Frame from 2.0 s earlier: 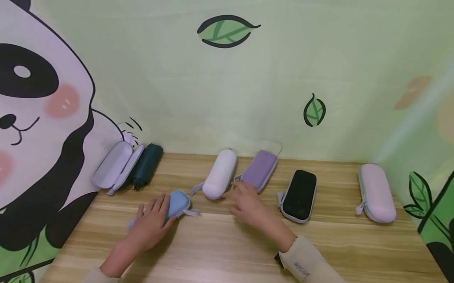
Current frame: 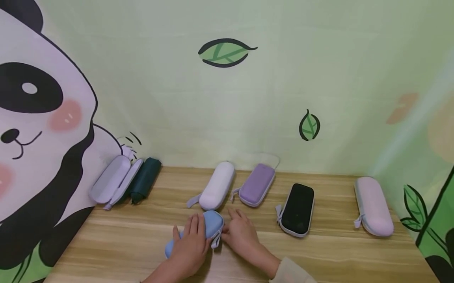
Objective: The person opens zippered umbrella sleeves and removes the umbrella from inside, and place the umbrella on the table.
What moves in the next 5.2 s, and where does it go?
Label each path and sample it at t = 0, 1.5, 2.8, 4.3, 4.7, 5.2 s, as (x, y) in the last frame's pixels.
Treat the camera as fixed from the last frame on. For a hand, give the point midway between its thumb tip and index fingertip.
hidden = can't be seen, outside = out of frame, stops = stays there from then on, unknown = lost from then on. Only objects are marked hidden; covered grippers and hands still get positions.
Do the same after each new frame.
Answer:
blue zippered umbrella case: (196, 233) (205, 244) (218, 247) (221, 233) stops
left hand: (206, 220) (214, 237) (221, 239) unknown
right hand: (219, 229) (232, 220) (232, 254) (234, 212) (235, 202) (236, 202)

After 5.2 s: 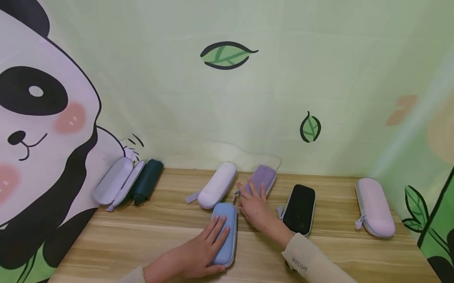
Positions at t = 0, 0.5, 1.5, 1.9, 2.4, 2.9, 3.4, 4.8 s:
blue zippered umbrella case: (224, 234) (225, 234) (218, 243) (206, 230) (195, 228) (196, 228) (197, 226) (195, 238)
right hand: (238, 203) (237, 206) (240, 214) (228, 236) (210, 246) (217, 237) (212, 221) (205, 214)

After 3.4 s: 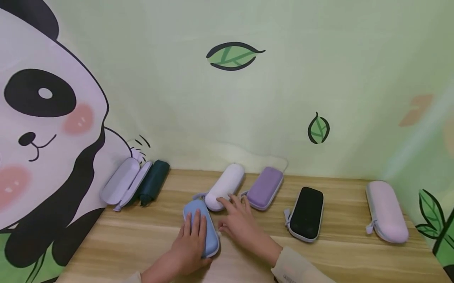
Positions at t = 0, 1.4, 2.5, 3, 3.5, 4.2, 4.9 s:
blue zippered umbrella case: (202, 228) (200, 239) (194, 234) (193, 237) (187, 231) (180, 227) (186, 228)
left hand: (208, 231) (208, 242) (204, 234) (190, 225) (183, 224) (185, 219) (194, 219)
right hand: (218, 222) (211, 216) (224, 207) (229, 206) (228, 205) (226, 207) (218, 208)

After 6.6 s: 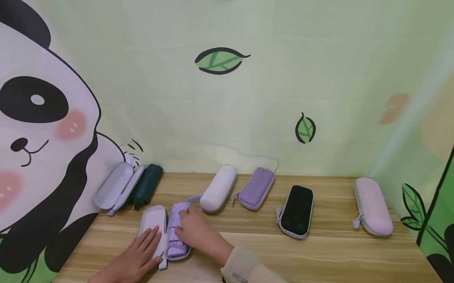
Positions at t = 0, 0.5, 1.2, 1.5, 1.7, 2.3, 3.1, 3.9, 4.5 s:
blue zippered umbrella case: (165, 233) (165, 231) (165, 233) (165, 232) (165, 231) (166, 232) (158, 233) (154, 232) (155, 233)
folded lavender umbrella: (177, 230) (178, 229) (179, 230) (180, 229) (180, 230) (184, 224) (198, 243) (196, 239) (197, 238)
left hand: (165, 236) (165, 237) (166, 240) (166, 239) (167, 237) (167, 238) (158, 242) (170, 221) (194, 221)
right hand: (181, 214) (177, 217) (177, 218) (176, 219) (176, 218) (183, 210) (195, 231) (212, 212) (240, 197)

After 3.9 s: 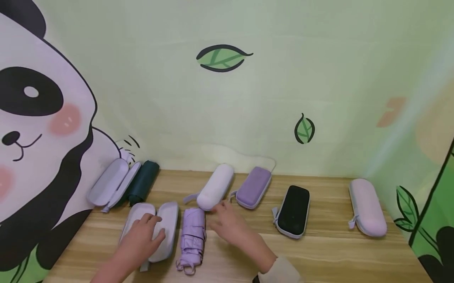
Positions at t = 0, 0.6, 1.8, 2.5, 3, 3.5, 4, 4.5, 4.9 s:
blue zippered umbrella case: (151, 231) (151, 232) (148, 204) (155, 184) stops
folded lavender umbrella: (193, 237) (193, 236) (183, 208) (185, 184) stops
left hand: (166, 220) (191, 220) (181, 203) (184, 181) stops
right hand: (209, 211) (237, 196) (235, 199) (232, 200) (231, 200) (230, 201) (230, 201) (236, 199) (235, 198)

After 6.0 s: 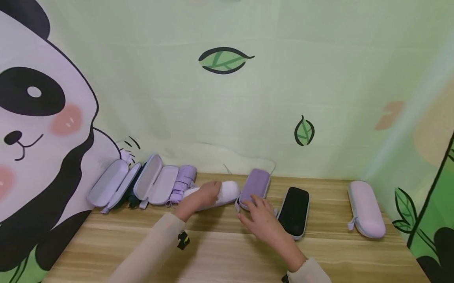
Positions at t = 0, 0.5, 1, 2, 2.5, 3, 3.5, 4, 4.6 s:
white zippered umbrella case: (211, 195) (218, 212) (221, 212) (206, 212) (212, 219) (211, 218) (210, 218) (210, 219) (213, 222)
left hand: (217, 189) (218, 208) (216, 185) (216, 196) (222, 212) (213, 212) (213, 211) (214, 213) (215, 220)
right hand: (237, 202) (237, 200) (239, 200) (240, 202) (240, 206) (232, 216) (232, 213) (234, 215) (239, 210)

